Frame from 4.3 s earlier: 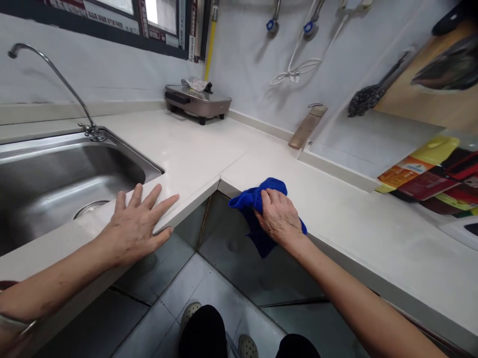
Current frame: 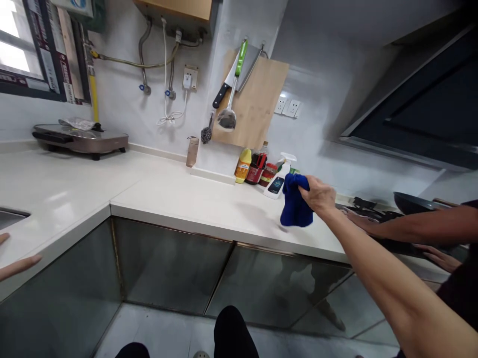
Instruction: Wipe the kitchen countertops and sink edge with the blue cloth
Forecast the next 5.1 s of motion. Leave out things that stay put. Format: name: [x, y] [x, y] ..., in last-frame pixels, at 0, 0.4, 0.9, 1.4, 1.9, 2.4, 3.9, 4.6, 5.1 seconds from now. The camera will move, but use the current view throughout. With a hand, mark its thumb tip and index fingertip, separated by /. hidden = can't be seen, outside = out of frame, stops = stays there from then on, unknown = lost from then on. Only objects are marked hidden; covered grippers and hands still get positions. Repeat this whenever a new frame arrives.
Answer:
blue cloth: [296, 201] [269, 227] [289, 233] [228, 221] [166, 208] [139, 199] [252, 222] [219, 190] [149, 187]
right hand: [298, 186]/[302, 179] [269, 205]/[266, 206] [286, 236]/[282, 228] [218, 221]/[222, 211] [148, 209]/[160, 203] [116, 204]/[127, 197] [241, 220]/[237, 214] [208, 184]/[218, 185] [135, 187]/[142, 183]

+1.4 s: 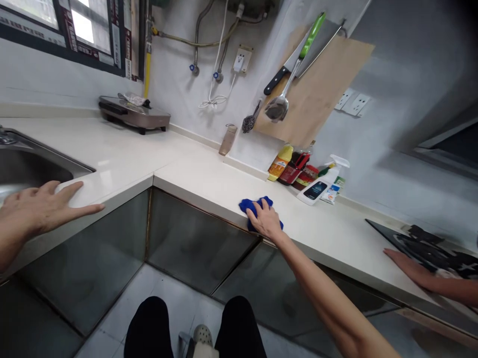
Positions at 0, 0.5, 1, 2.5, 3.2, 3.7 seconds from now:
blue cloth: [258, 213] [200, 187] [177, 174] [282, 221] [250, 182] [185, 165]
left hand: [101, 201]/[79, 181] [100, 205]/[80, 185] [96, 208]/[77, 186] [80, 218]/[70, 188] unknown
right hand: [248, 211]/[253, 203] [185, 184]/[195, 182] [159, 174]/[167, 170] [270, 216]/[266, 209] [240, 173]/[249, 177] [174, 162]/[179, 161]

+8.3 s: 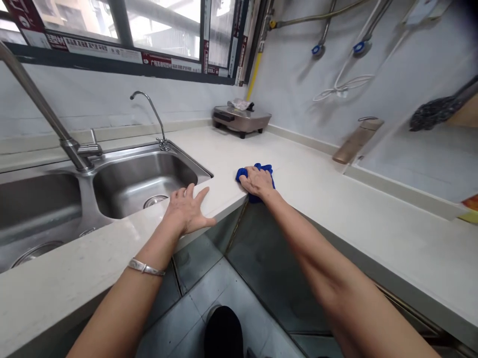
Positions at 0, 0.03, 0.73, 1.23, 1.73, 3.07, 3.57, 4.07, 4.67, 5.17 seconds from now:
blue cloth: [255, 181] [254, 181] [210, 187] [240, 183] [161, 213] outside outside [151, 222] [232, 178] [228, 183]
left hand: [216, 222]/[207, 189] [216, 222]/[206, 189] [214, 218]/[201, 179] [100, 230]/[112, 218] [109, 217]/[116, 198] [14, 290]/[19, 267] outside [186, 227]/[174, 204] [250, 196]/[249, 173] [244, 201]/[246, 177]
right hand: [242, 176]/[243, 173] [239, 176]/[241, 173] [195, 188]/[194, 177] [227, 181]/[229, 173] [128, 223]/[145, 200] unknown

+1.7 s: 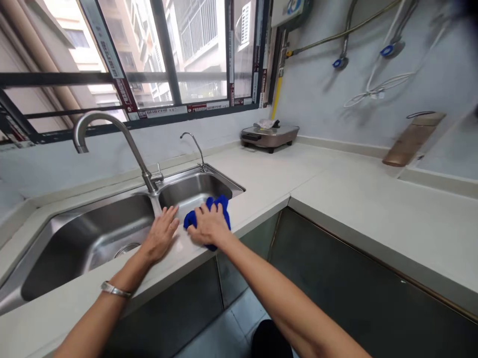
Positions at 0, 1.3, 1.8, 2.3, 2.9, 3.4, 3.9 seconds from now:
blue cloth: [208, 220] [105, 284] [54, 332] [204, 225] [264, 190] [260, 194] [197, 232]
left hand: [179, 221]/[179, 209] [137, 261]/[135, 250] [106, 280]/[73, 280] [228, 230]/[218, 213] [283, 206]/[280, 185] [277, 210]/[278, 188] [216, 252]/[214, 220]

